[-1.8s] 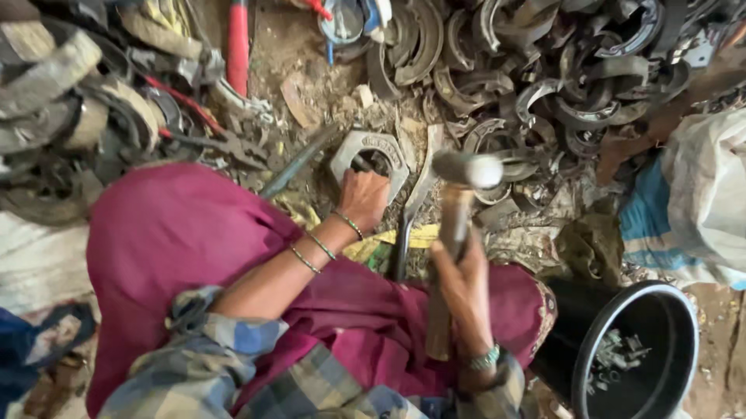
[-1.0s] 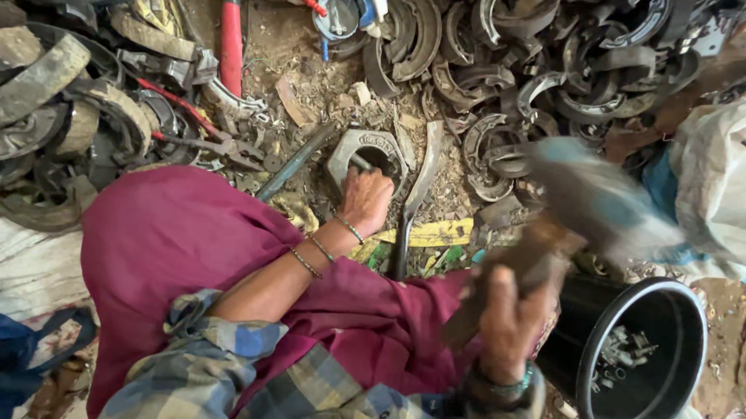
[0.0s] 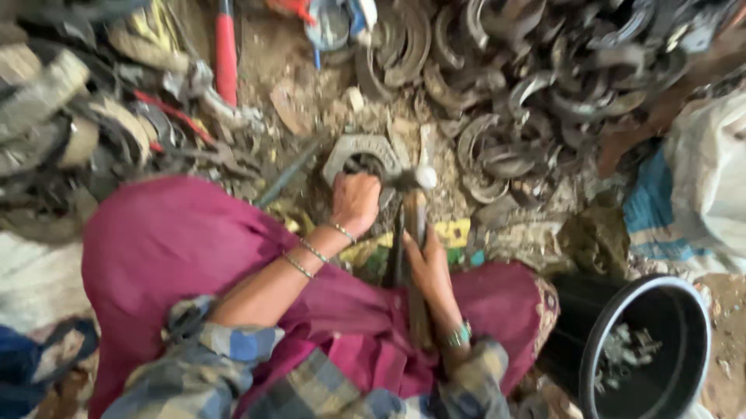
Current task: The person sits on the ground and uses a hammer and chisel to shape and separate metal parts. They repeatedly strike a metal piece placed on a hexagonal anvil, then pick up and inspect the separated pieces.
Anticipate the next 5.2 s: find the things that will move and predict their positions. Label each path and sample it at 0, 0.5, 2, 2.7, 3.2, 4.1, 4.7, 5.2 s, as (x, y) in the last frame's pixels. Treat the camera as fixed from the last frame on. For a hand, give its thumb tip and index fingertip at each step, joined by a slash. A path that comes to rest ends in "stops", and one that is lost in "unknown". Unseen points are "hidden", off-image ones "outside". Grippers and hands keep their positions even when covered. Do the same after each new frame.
wooden-handled hammer: (415, 227) (507, 229) (448, 215) (435, 224) (415, 242) (454, 245) (435, 246) (407, 248)
curved metal brake shoe: (373, 170) (386, 176) (389, 178) (386, 170) (377, 172) (389, 174) (388, 166) (391, 172)
right hand: (410, 233)/(419, 224) (483, 260)/(492, 240) (443, 233)/(455, 216) (432, 248)/(436, 238) (413, 250)/(424, 241) (449, 265)/(454, 251) (433, 258)/(442, 243) (404, 257)/(418, 246)

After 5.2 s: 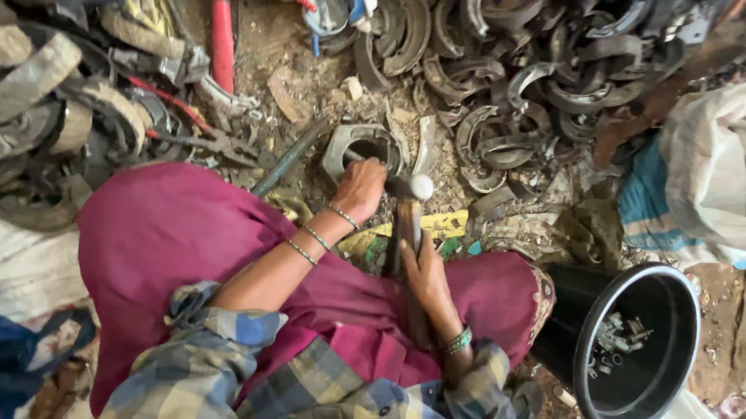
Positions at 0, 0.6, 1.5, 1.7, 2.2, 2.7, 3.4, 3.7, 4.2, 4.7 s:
wooden-handled hammer: (409, 233) (503, 224) (541, 197) (541, 197) (541, 197) (541, 197) (541, 197) (541, 197) (541, 197) (532, 203)
curved metal brake shoe: (392, 156) (394, 154) (403, 159) (411, 181) (413, 191) (405, 181) (393, 165) stops
dark curved brake shoe: hidden hidden (491, 213) (443, 215) (438, 224) (416, 226) (431, 219) (429, 221) (442, 230) hidden
left hand: (378, 180)/(378, 183) (386, 189)/(378, 174) (397, 142)/(385, 161) (400, 158)/(387, 182) (409, 163)/(388, 184) (417, 208)/(397, 175) (385, 192)/(387, 153) (394, 199)/(388, 155) (387, 201)/(386, 154) (385, 199)/(382, 152)
right hand: (405, 243)/(418, 231) (514, 222)/(492, 217) (471, 219)/(477, 205) (417, 230)/(429, 199) (415, 229)/(414, 210) (393, 231)/(394, 219) (421, 218)/(413, 212) (414, 219)/(408, 213) (431, 216)/(423, 211) (527, 205)/(529, 201)

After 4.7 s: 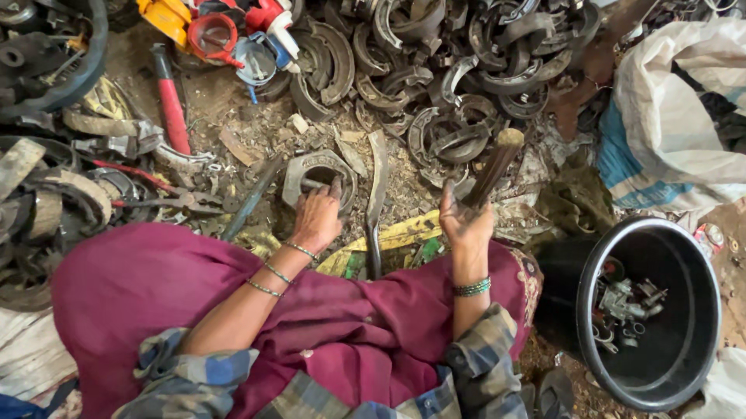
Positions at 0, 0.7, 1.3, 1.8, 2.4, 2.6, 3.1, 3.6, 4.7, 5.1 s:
wooden-handled hammer: (484, 186) (476, 186) (481, 229) (461, 203) (450, 212) (374, 228) (478, 209) (415, 210) (370, 239) (473, 217)
left hand: (350, 219)/(335, 176) (352, 221)/(333, 175) (335, 209)/(336, 200) (339, 211)/(339, 211) (341, 214)/(341, 214) (344, 216)/(344, 217) (344, 209)/(344, 212) (344, 202)/(344, 197) (336, 208)/(336, 206) (340, 207)/(337, 212)
right hand: (482, 190)/(481, 185) (489, 185)/(479, 176) (497, 213)/(480, 209) (432, 247)/(446, 217) (415, 249)/(444, 220) (366, 234)/(384, 211) (438, 240)/(458, 222) (408, 246)/(418, 216) (370, 254)/(380, 227) (432, 252)/(447, 233)

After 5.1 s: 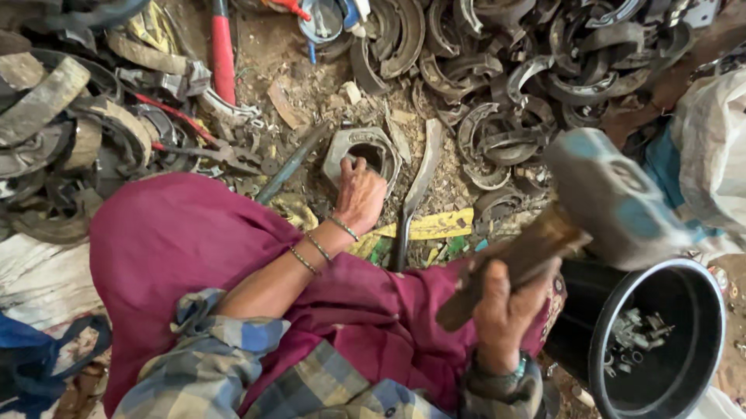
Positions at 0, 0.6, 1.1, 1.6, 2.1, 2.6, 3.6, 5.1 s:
wooden-handled hammer: (545, 239) (541, 241) (453, 223) (417, 225) (556, 241) (587, 258) (541, 185) (579, 169)
long curved metal blade: (415, 194) (415, 194) (415, 194) (415, 194) (415, 194) (415, 194) (415, 194) (436, 203)
curved metal brake shoe: (382, 170) (381, 173) (389, 165) (380, 161) (378, 166) (388, 161) (386, 161) (361, 167)
left hand: (378, 187)/(374, 191) (378, 190)/(375, 192) (380, 186)/(377, 190) (376, 188)/(374, 191) (372, 189)/(372, 189) (377, 187)/(377, 188) (384, 195)/(377, 174) (353, 176)/(362, 165)
right hand: (487, 263)/(505, 246) (497, 274)/(517, 249) (443, 251)/(454, 230) (409, 237)/(422, 222) (507, 273)/(529, 243) (521, 298)/(553, 261) (520, 196)/(540, 183) (385, 236)/(408, 230)

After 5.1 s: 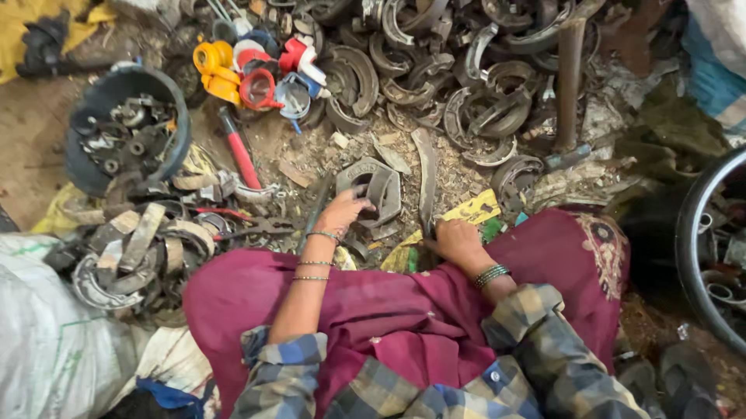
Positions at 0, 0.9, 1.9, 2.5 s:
long curved metal blade: (428, 194) (430, 194) (435, 151) (432, 147)
curved metal brake shoe: (377, 192) (380, 189) (369, 150) (365, 166)
left hand: (371, 202)/(378, 191) (385, 204)/(371, 179) (374, 162)/(357, 142) (368, 164)/(371, 170)
right hand: (423, 243)/(444, 230) (424, 234)/(437, 233) (433, 208)/(444, 197) (431, 210)/(440, 178)

